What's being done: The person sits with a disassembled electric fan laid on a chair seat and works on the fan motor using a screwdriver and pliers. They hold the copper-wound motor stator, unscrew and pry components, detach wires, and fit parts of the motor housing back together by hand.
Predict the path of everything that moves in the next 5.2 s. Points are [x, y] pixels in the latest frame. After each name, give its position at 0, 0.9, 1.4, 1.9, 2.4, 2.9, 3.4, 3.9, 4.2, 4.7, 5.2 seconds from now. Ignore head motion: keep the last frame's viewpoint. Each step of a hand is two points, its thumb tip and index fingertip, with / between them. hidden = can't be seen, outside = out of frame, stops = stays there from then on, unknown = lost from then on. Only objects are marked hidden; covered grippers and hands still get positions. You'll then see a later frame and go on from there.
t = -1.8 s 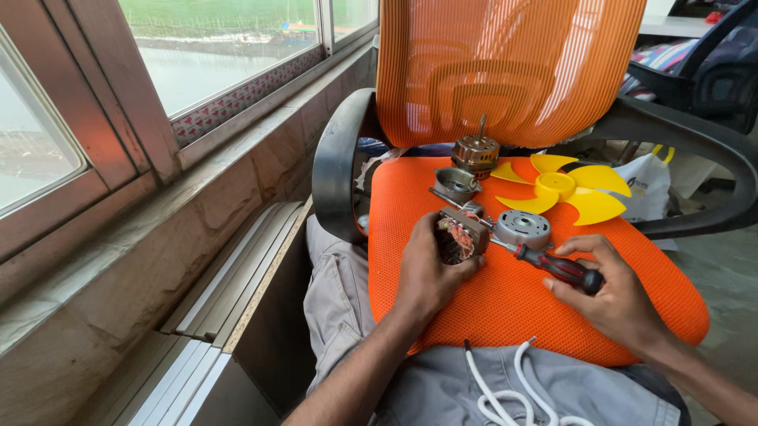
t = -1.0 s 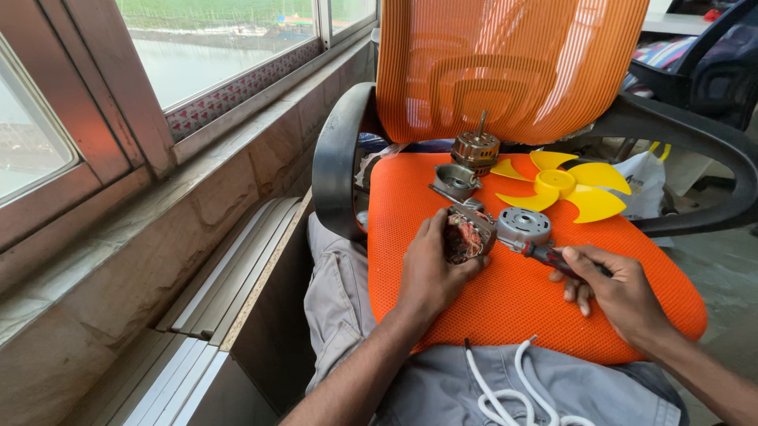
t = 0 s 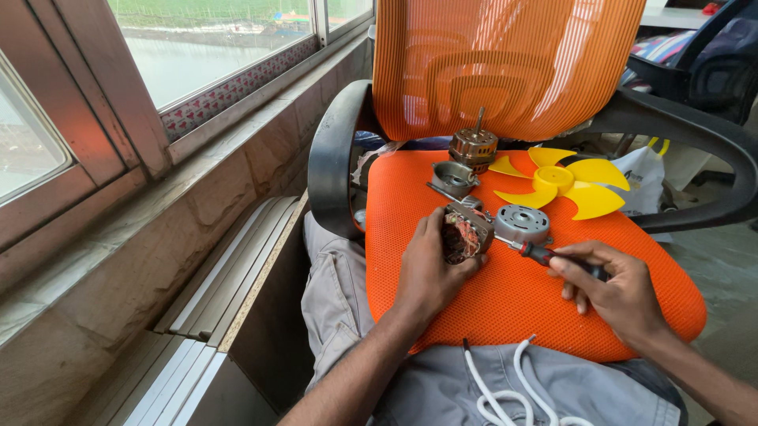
copper-wound motor stator: [464, 233] [502, 256] [537, 267] [567, 285] [554, 287] [548, 282] [542, 282] [549, 287] [551, 289] [539, 281] [531, 280]
red and black screwdriver: [546, 256] [582, 276] [615, 282] [637, 295] [631, 297] [631, 289] [617, 284] [632, 295] [632, 295] [619, 286] [614, 286]
left hand: [484, 259]/[443, 207] [525, 284]/[478, 230] [565, 301]/[507, 243] [599, 317]/[539, 262] [587, 317]/[524, 263] [577, 308]/[518, 256] [569, 309]/[514, 257] [582, 315]/[520, 260] [584, 318]/[521, 263] [568, 309]/[512, 256] [559, 307]/[505, 255]
right hand: [560, 267]/[557, 256] [597, 291]/[587, 275] [634, 292]/[615, 275] [648, 321]/[637, 284] [647, 308]/[635, 291] [640, 314]/[639, 292] [647, 287]/[622, 276] [650, 311]/[638, 292] [656, 304]/[635, 288] [641, 300]/[630, 282] [634, 305]/[627, 281]

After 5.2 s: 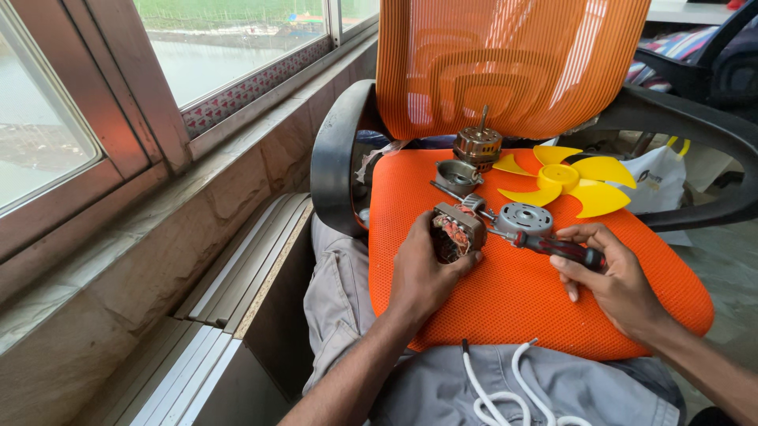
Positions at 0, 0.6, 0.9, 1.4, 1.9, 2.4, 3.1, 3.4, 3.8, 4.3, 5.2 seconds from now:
copper-wound motor stator: [456, 233] [458, 235] [458, 236] [457, 236] [463, 237] [461, 233] [461, 236] [464, 235] [467, 235] stops
red and black screwdriver: [545, 245] [548, 246] [548, 248] [549, 248] [555, 247] [553, 243] [554, 247] [558, 246] [562, 248] stops
left hand: [478, 257]/[435, 211] [480, 258]/[438, 212] [481, 260]/[437, 211] [480, 262]/[438, 215] [486, 263]/[442, 215] [484, 260]/[440, 211] [485, 261]/[438, 212] [488, 261]/[441, 213] [492, 262]/[445, 214] stops
right hand: [561, 261]/[559, 240] [570, 253]/[561, 243] [564, 264]/[562, 244] [565, 266]/[561, 246] [576, 258]/[571, 241] [584, 247]/[570, 239] [580, 259]/[575, 244] [585, 261]/[580, 242] [594, 256]/[583, 250] [595, 258]/[588, 250] [593, 258]/[589, 245]

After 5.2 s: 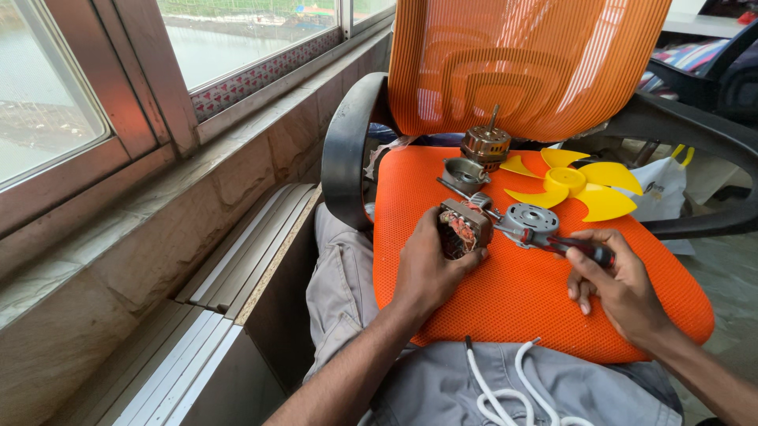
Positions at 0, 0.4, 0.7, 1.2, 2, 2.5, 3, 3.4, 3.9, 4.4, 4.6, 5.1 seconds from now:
red and black screwdriver: [552, 244] [553, 247] [550, 250] [550, 250] [547, 253] [546, 255] [547, 247] [553, 245] [548, 243] [540, 252] stops
right hand: [577, 254]/[574, 242] [578, 255]/[572, 247] [571, 261]/[566, 255] [568, 266]/[564, 248] [566, 271]/[567, 251] [561, 275]/[571, 254] [571, 252]/[560, 248] [576, 248]/[565, 246] [570, 253]/[560, 244] [561, 261]/[552, 249] [558, 272]/[554, 252] [558, 262]/[553, 249]

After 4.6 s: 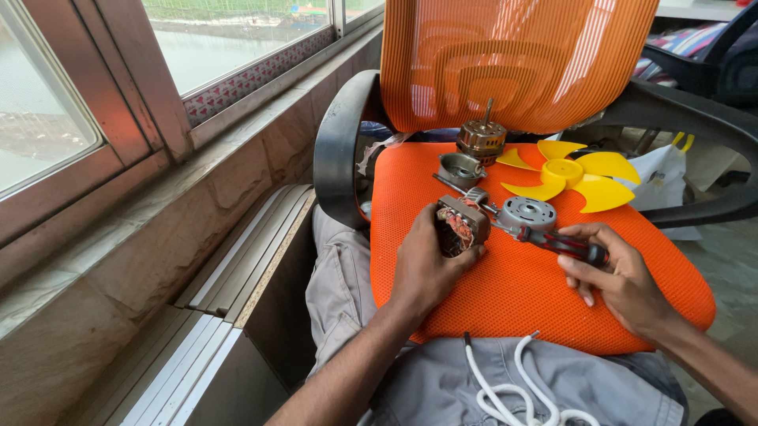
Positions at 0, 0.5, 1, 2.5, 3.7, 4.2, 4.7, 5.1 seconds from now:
left hand: [480, 251]/[439, 203] [482, 250]/[440, 204] [483, 254]/[441, 208] [477, 254]/[437, 208] [514, 412]/[533, 410] unknown
right hand: [569, 260]/[563, 240] [569, 250]/[562, 236] [573, 252]/[571, 237] [567, 248]/[560, 242] [556, 247]/[546, 236] [557, 246]/[545, 236] [558, 253]/[547, 242] [560, 252]/[549, 244]

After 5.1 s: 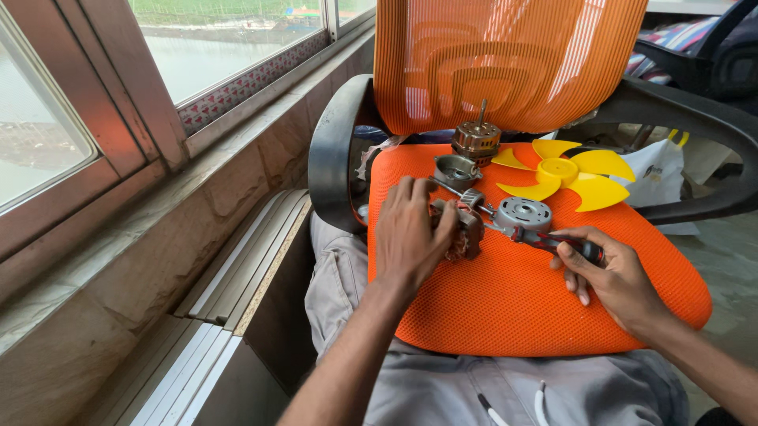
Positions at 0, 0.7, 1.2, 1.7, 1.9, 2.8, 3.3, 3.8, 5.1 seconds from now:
red and black screwdriver: [544, 241] [529, 240] [537, 238] [538, 241] [536, 239] [531, 242] [528, 242] [527, 244] [538, 245]
left hand: [456, 205]/[434, 190] [470, 247]/[426, 194] [471, 249]/[444, 214] [474, 249]/[434, 209] [473, 251]/[436, 211] [468, 251]/[432, 212] [467, 250]/[434, 215] [466, 251]/[434, 215] [473, 253]/[435, 215]
right hand: [565, 248]/[552, 241] [550, 243]/[537, 235] [558, 260]/[554, 237] [567, 252]/[554, 240] [571, 240]/[555, 234] [555, 248]/[549, 244] [555, 251]/[545, 240] [549, 255]/[542, 243] [563, 256]/[551, 244]

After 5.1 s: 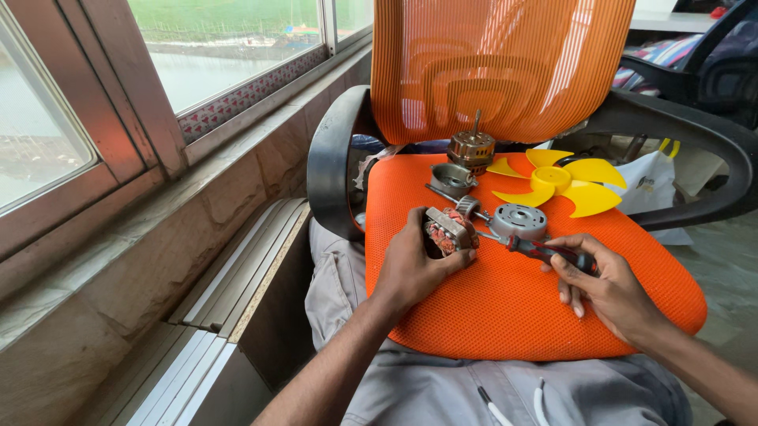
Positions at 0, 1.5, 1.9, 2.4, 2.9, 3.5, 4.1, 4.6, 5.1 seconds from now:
right hand: [559, 260]/[548, 249] [565, 239]/[548, 246] [565, 240]/[549, 249] [556, 257]/[549, 245] [563, 250]/[552, 239] [559, 249]/[548, 240] [557, 249]/[545, 240] [553, 255]/[543, 238] [559, 252]/[548, 239]

